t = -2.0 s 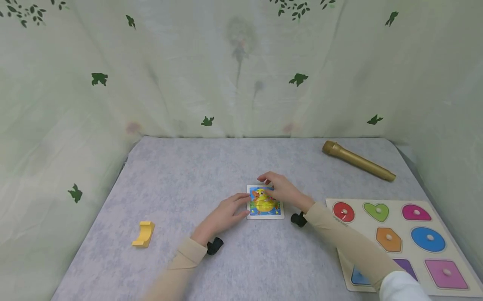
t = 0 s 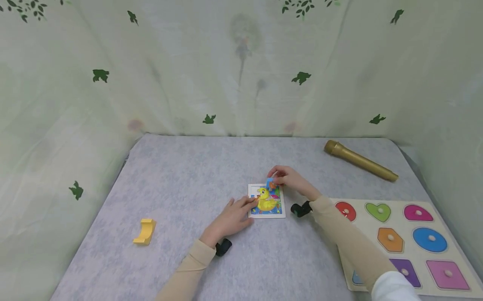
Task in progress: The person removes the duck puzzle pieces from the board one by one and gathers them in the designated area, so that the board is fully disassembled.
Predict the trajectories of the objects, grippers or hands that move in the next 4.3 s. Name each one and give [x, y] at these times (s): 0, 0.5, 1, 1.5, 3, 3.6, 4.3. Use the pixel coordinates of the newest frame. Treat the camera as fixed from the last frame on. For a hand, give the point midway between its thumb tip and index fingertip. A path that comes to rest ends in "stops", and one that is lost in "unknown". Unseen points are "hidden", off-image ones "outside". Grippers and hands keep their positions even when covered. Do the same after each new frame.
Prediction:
blue puzzle piece with orange beak: [271, 184] [291, 179] [290, 180] hidden hidden [290, 180] [290, 180]
duck head puzzle piece: [263, 192] [263, 192] [263, 192] [265, 192] [266, 187] [303, 179] [301, 180]
right hand: [263, 179] [283, 175] [283, 176] [260, 190] [261, 183] [297, 174] [297, 177]

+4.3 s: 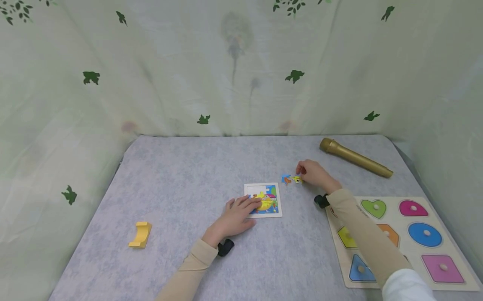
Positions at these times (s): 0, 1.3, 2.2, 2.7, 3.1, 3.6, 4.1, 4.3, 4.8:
blue and green corner puzzle piece: [272, 190] [269, 189] [309, 177] stops
right hand: [292, 175] [261, 188] [302, 172] [305, 176] [305, 176] [273, 185] [261, 197] stops

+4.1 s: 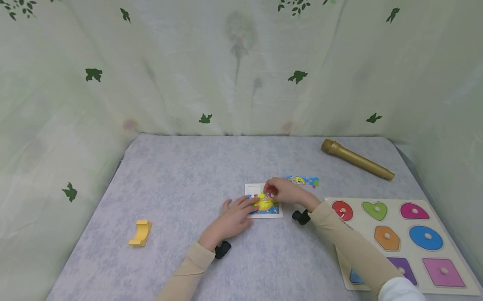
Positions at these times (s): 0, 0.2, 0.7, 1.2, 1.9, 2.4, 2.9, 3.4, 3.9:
pink and yellow duck tail puzzle piece: [271, 198] [271, 198] [271, 197] [288, 187] [311, 193] stops
left hand: [249, 214] [252, 214] [258, 214] [260, 214] [259, 214] [256, 215] [253, 215] stops
right hand: [262, 197] [264, 198] [265, 197] [282, 181] [306, 188] [281, 189] [260, 196] [257, 197] [259, 191]

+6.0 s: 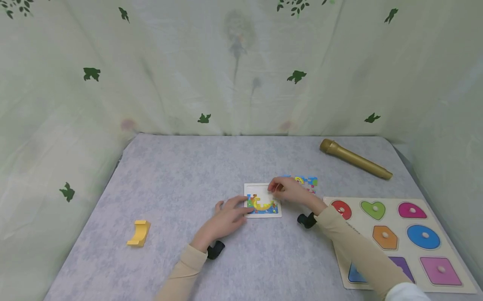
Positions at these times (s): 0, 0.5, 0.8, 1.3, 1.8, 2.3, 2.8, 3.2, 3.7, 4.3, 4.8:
blue and yellow duck chest puzzle piece: [252, 199] [252, 199] [253, 197] [268, 189] [286, 189] stops
blue water corner puzzle piece: [272, 209] [272, 209] [272, 209] [272, 209] [272, 209] [272, 209] [272, 209] [272, 209] [269, 208] [272, 206] [306, 206]
left hand: [243, 214] [242, 214] [242, 214] [241, 214] [242, 213] [244, 211] [242, 211] [249, 219] stops
right hand: [265, 193] [251, 196] [247, 196] [261, 184] [279, 185] [279, 186] [279, 187] [267, 199] [264, 207] [265, 200] [297, 198]

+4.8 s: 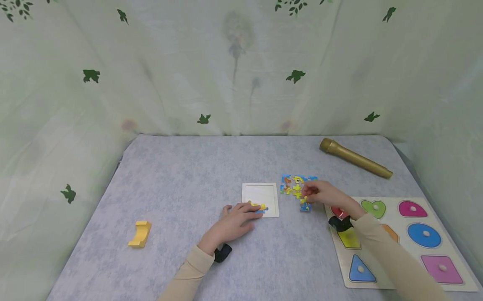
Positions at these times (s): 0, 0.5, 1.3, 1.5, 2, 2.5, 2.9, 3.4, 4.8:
duck belly and water puzzle piece: [261, 208] [261, 208] [261, 208] [261, 208] [258, 207] [281, 202] [299, 204] stops
left hand: [251, 219] [251, 220] [244, 219] [243, 218] [243, 218] [243, 218] [243, 219] [243, 218] [235, 219]
right hand: [297, 198] [304, 200] [263, 204] [258, 205] [254, 206] [273, 197] [290, 198] [290, 199] [244, 204]

